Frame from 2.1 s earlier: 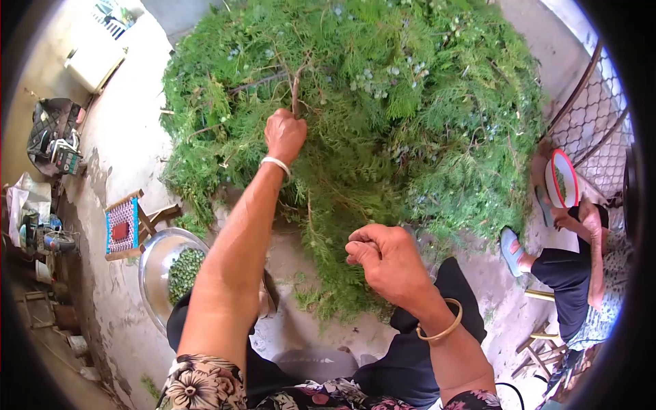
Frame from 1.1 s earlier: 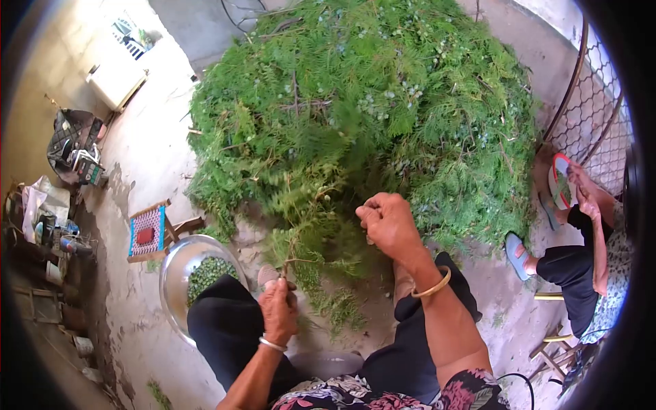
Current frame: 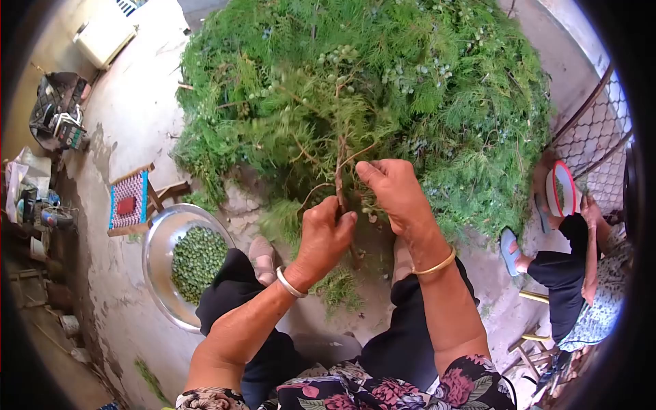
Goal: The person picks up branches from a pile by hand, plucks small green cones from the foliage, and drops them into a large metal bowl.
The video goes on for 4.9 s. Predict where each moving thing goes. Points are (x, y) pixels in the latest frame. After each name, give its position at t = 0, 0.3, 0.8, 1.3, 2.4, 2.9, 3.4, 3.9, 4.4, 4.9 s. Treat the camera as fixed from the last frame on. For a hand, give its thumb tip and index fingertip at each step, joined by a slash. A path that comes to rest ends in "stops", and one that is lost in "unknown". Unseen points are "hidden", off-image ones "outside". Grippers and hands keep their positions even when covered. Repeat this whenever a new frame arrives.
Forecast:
cypress branch with green cones: (339, 128) (339, 123) (319, 145) (311, 143) (313, 138) (319, 126) (329, 132) (327, 136) stops
left hand: (354, 215)/(352, 214) (344, 200)/(353, 197) (331, 197)/(336, 199) (341, 196)/(340, 207) (317, 192)/(333, 189) (329, 180)/(328, 163) (334, 170)/(337, 164) (330, 168)/(330, 161) (326, 165)/(328, 165) (330, 165)/(329, 167)
right hand: (358, 167)/(360, 178) (352, 165)/(349, 178) (348, 175)/(343, 181) (342, 176)/(336, 183) (349, 174)/(339, 183) (337, 188)/(331, 202) (340, 196)/(333, 206) stops

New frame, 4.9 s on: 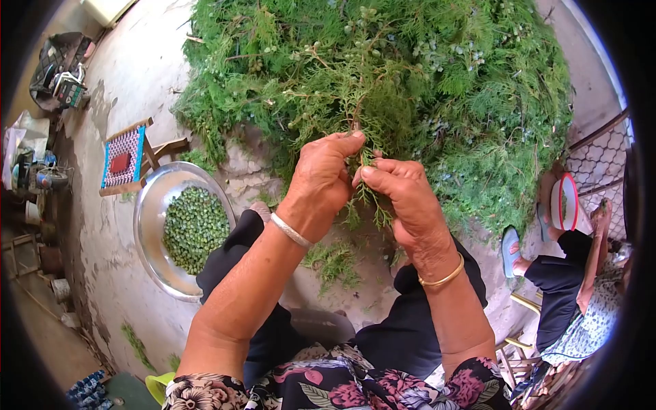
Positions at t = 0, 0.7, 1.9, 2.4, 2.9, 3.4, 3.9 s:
cypress branch with green cones: (357, 100) (378, 97) (405, 96) (361, 86) (351, 117) (356, 114) (371, 140)
left hand: (357, 131)/(355, 133) (311, 124)/(322, 132) (381, 284)/(372, 278) (328, 145)/(333, 151) (369, 199)/(364, 196) (364, 159)/(361, 160) (386, 213)/(372, 214)
right hand: (366, 174)/(358, 184) (437, 136)/(427, 155) (469, 132)/(455, 143) (387, 176)/(377, 158) (367, 170)/(371, 170) (375, 187)/(375, 172) (385, 165)/(390, 174)

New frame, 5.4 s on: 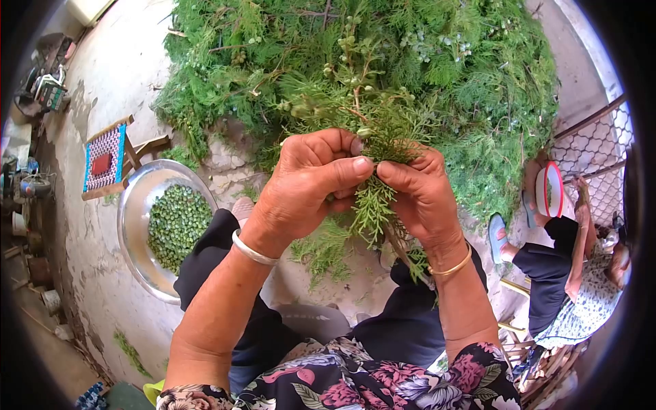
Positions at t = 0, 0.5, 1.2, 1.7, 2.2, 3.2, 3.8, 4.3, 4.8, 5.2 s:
cypress branch with green cones: (361, 121) (372, 114) (363, 123) (358, 125) (357, 113) (352, 118) (364, 121) (367, 124) (377, 124) (376, 133)
handful of small green cones: hidden (348, 161) (324, 179) (326, 188) (305, 158) hidden (256, 162) (277, 168) (152, 172) hidden
left hand: (372, 162)/(364, 157) (372, 158)/(366, 146) (348, 136)/(350, 128) (351, 151)/(351, 159) (311, 127)/(318, 132) (329, 145)/(324, 108) (263, 130)/(266, 120) (271, 114)/(293, 128) (143, 144)/(159, 146) (144, 209)/(133, 186)
right hand: (383, 165)/(372, 145) (385, 167)/(371, 145) (382, 164)/(369, 143) (378, 145)/(370, 151) (417, 127)/(422, 151) (385, 143)/(383, 162) (394, 154)/(400, 148) (424, 134)/(422, 139) (458, 123)/(449, 141) (453, 130)/(442, 149)

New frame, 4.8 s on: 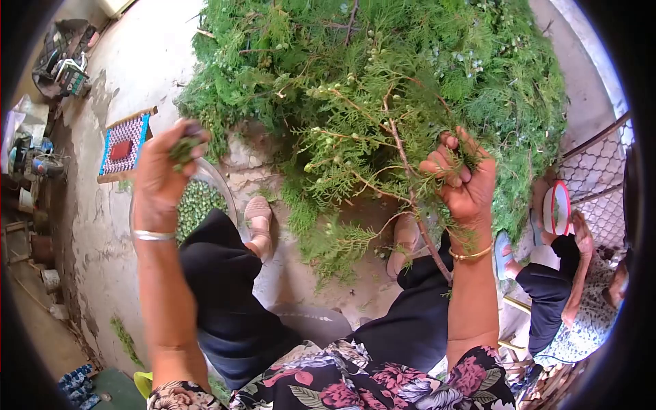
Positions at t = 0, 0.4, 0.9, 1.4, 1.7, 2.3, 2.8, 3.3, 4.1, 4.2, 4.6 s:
cypress branch with green cones: (393, 125) (391, 131) (387, 129) (349, 103) (353, 104) (384, 121) (432, 101) (439, 106) (405, 107) (406, 109) (446, 109)
left hand: (178, 124)/(193, 128) (169, 186)/(160, 164) (374, 139)/(377, 142) (346, 150)/(345, 127) (354, 147)/(345, 122) (377, 163)/(376, 129) (413, 194)/(398, 185) (401, 189)/(401, 171) (361, 153)/(351, 151) (362, 158)/(350, 166) (317, 121)/(321, 127)
right hand: (464, 127)/(456, 141) (458, 131)/(449, 147) (458, 136)/(446, 159) (413, 141)/(411, 140) (390, 144)/(395, 144) (375, 146)/(379, 156) (434, 108)/(419, 113) (439, 107)/(422, 120) (406, 117)/(401, 136) (404, 118)/(400, 138) (446, 117)/(439, 135)

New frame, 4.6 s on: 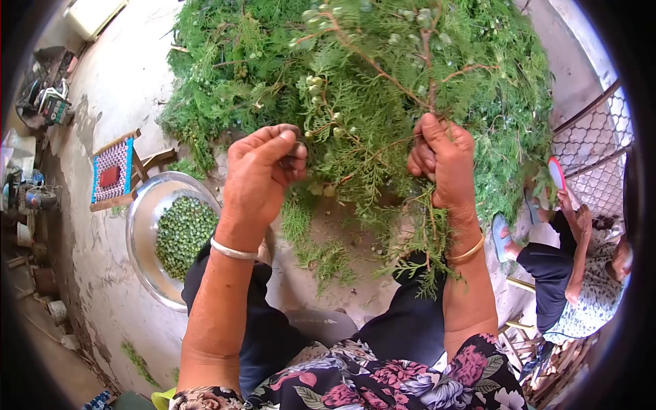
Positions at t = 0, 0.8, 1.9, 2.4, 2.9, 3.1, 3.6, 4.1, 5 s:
cypress branch with green cones: (425, 108) (449, 110) (430, 110) (417, 107) (396, 119) (420, 111) (359, 123) (383, 125) (431, 103)
handful of small green cones: hidden hidden hidden hidden hidden (192, 139) (215, 132) (244, 124) hidden
left hand: (293, 135)/(297, 141) (343, 158)/(338, 154) (300, 152)/(313, 143) (297, 142)/(295, 151) (248, 150)/(251, 149) (198, 123)/(212, 124) (351, 140)/(347, 130) (237, 97)/(253, 111) (171, 134)/(182, 120)
right hand: (427, 116)/(420, 135) (454, 114)/(445, 132) (435, 118)/(432, 137) (421, 120)/(419, 137) (405, 134)/(405, 153) (421, 131)/(422, 151) (369, 154)/(380, 163) (386, 145)/(392, 157) (450, 134)/(441, 158)

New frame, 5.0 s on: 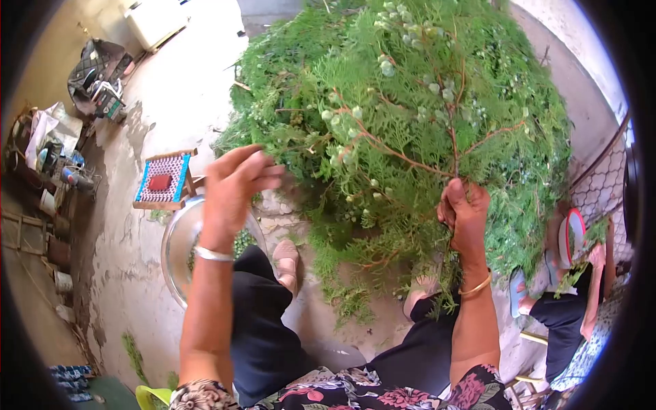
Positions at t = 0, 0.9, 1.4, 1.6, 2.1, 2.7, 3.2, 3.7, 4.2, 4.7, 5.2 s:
cypress branch with green cones: (443, 159) (428, 166) (427, 169) (426, 171) (413, 175) (421, 176) (417, 177) (436, 172) (438, 174) (442, 172) (460, 171)
handful of small green cones: hidden (232, 141) (292, 157) (302, 158) (284, 159) (264, 161) (269, 161) (273, 161) (277, 161) (329, 187) (318, 184)
left hand: (255, 157)/(260, 149) (235, 135)/(239, 138) (296, 134)/(303, 136) (303, 137)/(308, 136) (296, 137)/(291, 152) (268, 134)/(269, 142) (320, 147)/(319, 152) (322, 145)/(324, 157) (287, 141)/(295, 143) (332, 160)/(345, 170) (318, 155)/(324, 160)
right hand: (455, 181)/(450, 201) (431, 191)/(436, 206) (433, 191)/(440, 205) (431, 194)/(438, 209) (418, 198)/(430, 212) (423, 200)/(432, 210) (422, 199)/(435, 213) (439, 193)/(444, 204) (441, 195)/(447, 208) (442, 192)/(452, 210) (457, 186)/(462, 203)

